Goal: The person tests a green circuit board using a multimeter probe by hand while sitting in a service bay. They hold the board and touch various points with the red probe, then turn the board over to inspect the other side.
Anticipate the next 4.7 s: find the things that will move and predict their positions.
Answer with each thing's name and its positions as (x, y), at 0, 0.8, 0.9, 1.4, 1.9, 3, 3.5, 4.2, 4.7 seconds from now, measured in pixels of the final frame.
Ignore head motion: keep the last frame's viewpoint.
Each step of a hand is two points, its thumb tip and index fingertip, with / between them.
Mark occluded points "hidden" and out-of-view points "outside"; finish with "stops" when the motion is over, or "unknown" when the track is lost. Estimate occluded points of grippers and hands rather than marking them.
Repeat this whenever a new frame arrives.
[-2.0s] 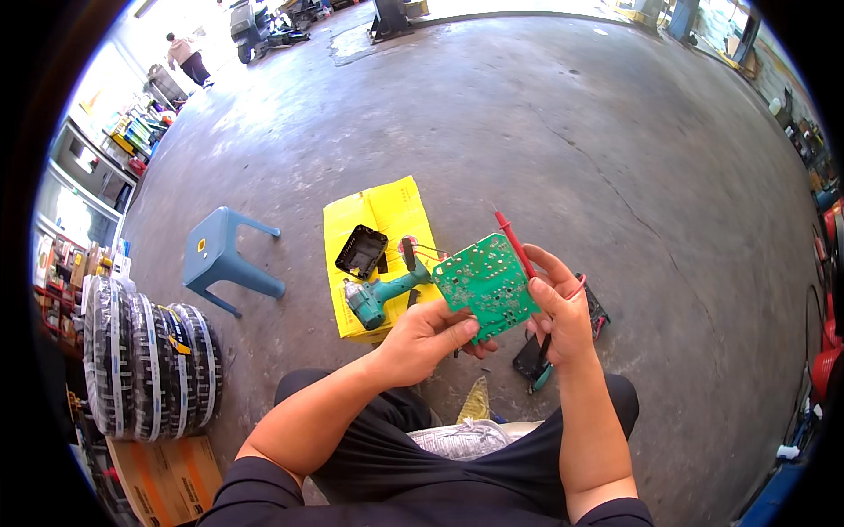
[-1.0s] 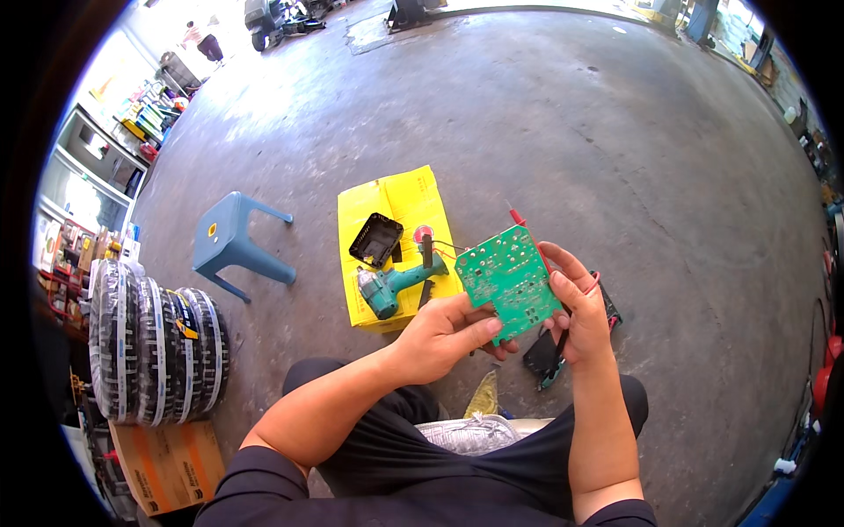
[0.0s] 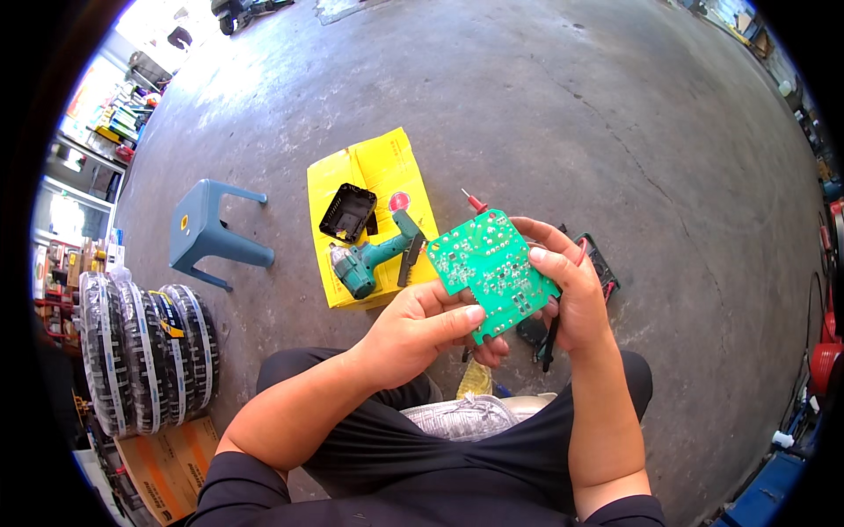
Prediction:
green circuit board: (493, 273) (496, 268) (497, 263) (501, 254) (496, 242) (442, 263) (440, 265) (439, 261) (434, 259)
red multimeter probe: (477, 206) (492, 195) (501, 189) (516, 182) (537, 193) (553, 192) (548, 192) (542, 194) (536, 196)
left hand: (478, 313)/(502, 296) (487, 318)/(504, 291) (485, 310)/(499, 281) (478, 294)/(488, 274) (472, 273)/(450, 229) (382, 216)/(475, 221) (388, 216)/(471, 220) (383, 214)/(464, 220) (378, 215)/(463, 225)
right hand: (537, 253)/(512, 227) (542, 261)/(523, 215) (545, 260)/(528, 211) (551, 259)/(540, 207) (529, 254)/(541, 209) (558, 238)/(562, 207) (555, 237)/(558, 207) (552, 238)/(553, 208) (548, 237)/(549, 209)

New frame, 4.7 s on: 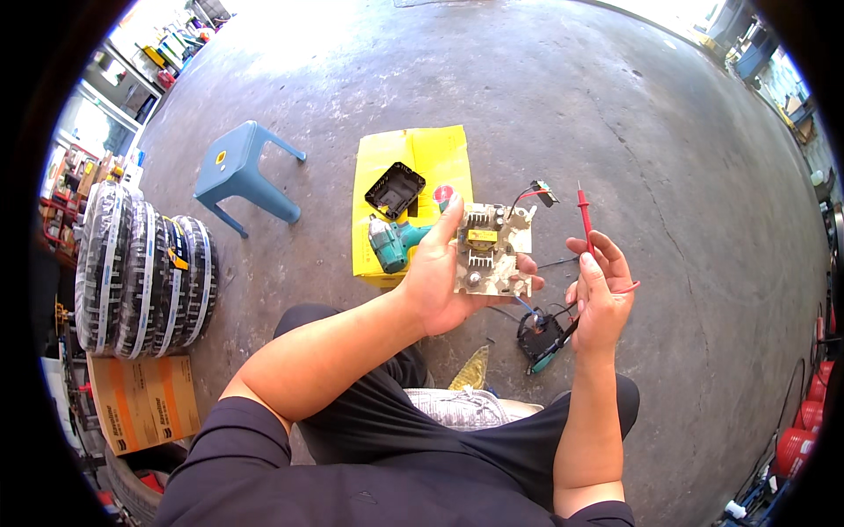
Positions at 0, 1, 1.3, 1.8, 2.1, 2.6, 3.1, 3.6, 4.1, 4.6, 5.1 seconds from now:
green circuit board: (493, 249) (495, 253) (493, 254) (492, 245) (496, 240) (488, 238) (489, 239) (490, 237) (491, 236) (497, 244) (527, 241)
red multimeter probe: (585, 220) (579, 222) (579, 225) (553, 242) (528, 252) (530, 248) (530, 248) (529, 248) (529, 249) (545, 246) (577, 232)
left hand: (453, 198)/(525, 226) (473, 206)/(526, 232) (476, 210)/(524, 232) (492, 224)/(518, 233) (499, 236)/(524, 239) (488, 230)/(524, 227) (494, 238)/(524, 223) (502, 248)/(523, 223) (499, 248)/(521, 224) (488, 223)/(523, 236) (510, 240)/(518, 226)
right hand: (588, 256)/(593, 233) (577, 259)/(585, 234) (577, 259)/(585, 234) (532, 292)/(559, 250) (507, 297)/(532, 258) (506, 300)/(532, 263) (509, 299)/(533, 263) (509, 299)/(533, 264) (507, 300)/(533, 265) (512, 297)/(544, 262) (565, 278)/(570, 250)

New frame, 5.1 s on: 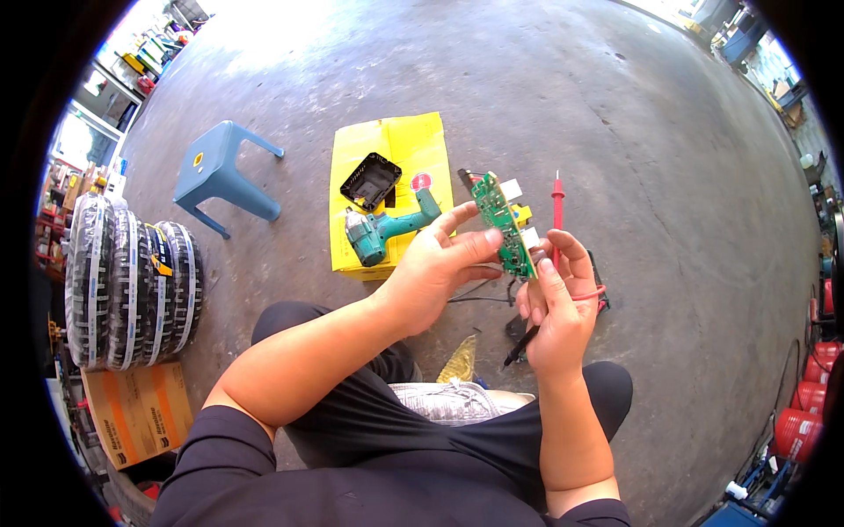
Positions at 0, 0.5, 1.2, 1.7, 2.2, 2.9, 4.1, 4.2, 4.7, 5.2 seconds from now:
green circuit board: (504, 225) (512, 220) (514, 219) (513, 218) (504, 223) (459, 252) stops
red multimeter probe: (558, 213) (558, 244) hidden hidden (544, 208) (493, 234) stops
left hand: (485, 225)/(494, 210) (492, 246)/(473, 204) (491, 246)/(472, 200) (486, 246)/(472, 200) (477, 215)/(489, 208) (440, 197)/(476, 216) (430, 206)/(469, 219) (430, 207)/(470, 220) (434, 206)/(466, 218) (447, 218)/(460, 229)
right hand: (546, 263)/(551, 234) (558, 255)/(549, 229) (559, 256)/(551, 229) (558, 255)/(551, 227) (541, 261)/(539, 231) (480, 288)/(490, 252) (488, 275)/(490, 254) (487, 275)/(490, 254) (484, 277)/(487, 254) (482, 275)/(483, 252)

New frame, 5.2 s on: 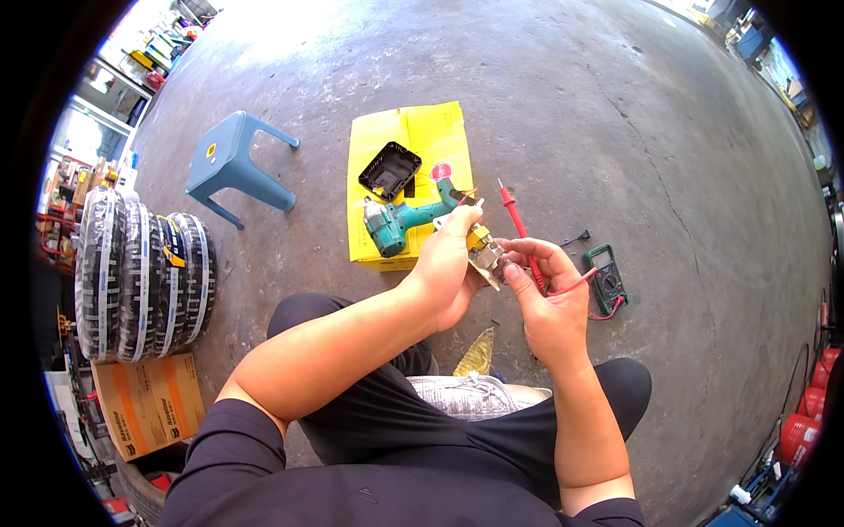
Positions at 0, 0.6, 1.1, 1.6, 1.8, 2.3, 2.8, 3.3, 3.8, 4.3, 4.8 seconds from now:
green circuit board: (480, 246) (475, 233) (479, 238) (485, 241) (486, 240) (487, 240) (493, 230) stops
red multimeter probe: (520, 228) (515, 227) (520, 230) (524, 229) (526, 230) (526, 228) (546, 224) stops
left hand: (473, 209)/(485, 220) (473, 197)/(487, 205) (479, 206)/(492, 209) (484, 216)/(499, 220) (486, 219)/(503, 221) (476, 207)/(491, 212) (469, 182)/(511, 184) (432, 159)/(521, 168) (434, 160)/(523, 168) stops
right hand: (509, 268)/(510, 244) (504, 266)/(509, 264) (518, 258)/(509, 258) (524, 259)/(513, 265) (525, 260)/(513, 267) (528, 257)/(511, 264) (523, 263)/(528, 240) (517, 268)/(531, 239) stops

